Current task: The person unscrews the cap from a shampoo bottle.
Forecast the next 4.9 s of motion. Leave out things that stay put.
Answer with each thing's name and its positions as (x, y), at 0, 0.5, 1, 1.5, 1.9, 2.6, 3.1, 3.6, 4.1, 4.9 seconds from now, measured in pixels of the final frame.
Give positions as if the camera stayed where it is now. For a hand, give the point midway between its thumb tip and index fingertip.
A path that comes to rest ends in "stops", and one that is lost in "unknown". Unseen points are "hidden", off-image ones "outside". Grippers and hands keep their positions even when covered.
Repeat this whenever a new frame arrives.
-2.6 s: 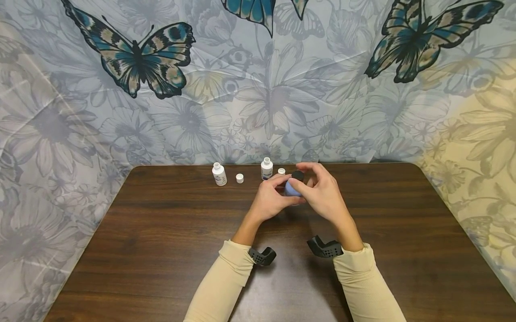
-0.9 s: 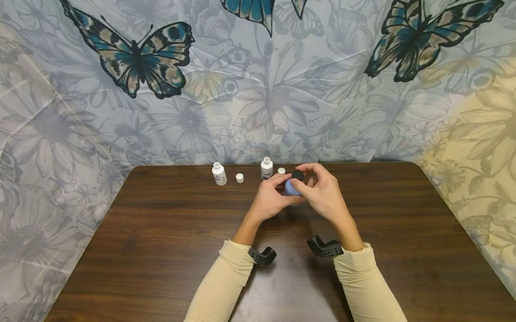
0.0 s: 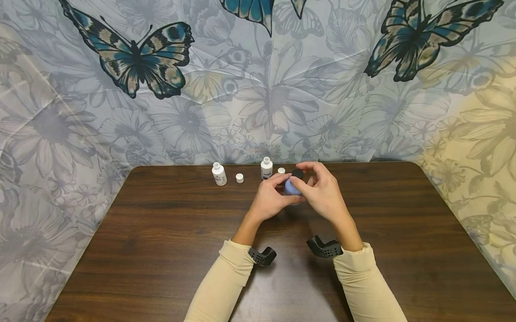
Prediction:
blue shampoo bottle: (291, 189) (291, 189) (291, 189) (291, 190) (291, 190) (292, 190) (293, 188) (293, 189) (295, 182) (308, 183)
black bottle cap: (298, 174) (298, 174) (298, 175) (298, 175) (298, 175) (302, 172) (308, 169) (314, 164) (318, 165) (335, 172)
left hand: (308, 188) (309, 188) (308, 188) (308, 188) (309, 189) (309, 190) (307, 189) (306, 189) (309, 180) (321, 181)
right hand: (301, 173) (302, 175) (301, 176) (299, 174) (302, 176) (304, 172) (313, 163) (318, 164) (325, 165) (341, 171)

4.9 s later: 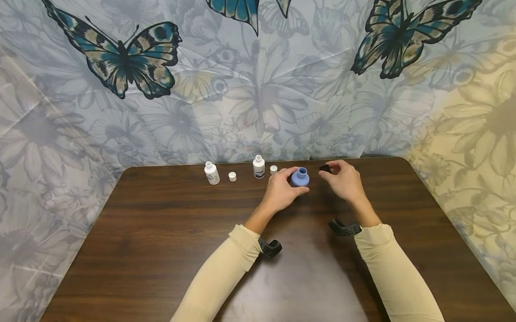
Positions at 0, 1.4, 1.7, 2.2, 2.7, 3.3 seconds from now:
blue shampoo bottle: (299, 181) (302, 166) stops
left hand: (311, 178) (313, 162) (312, 162) (312, 163) stops

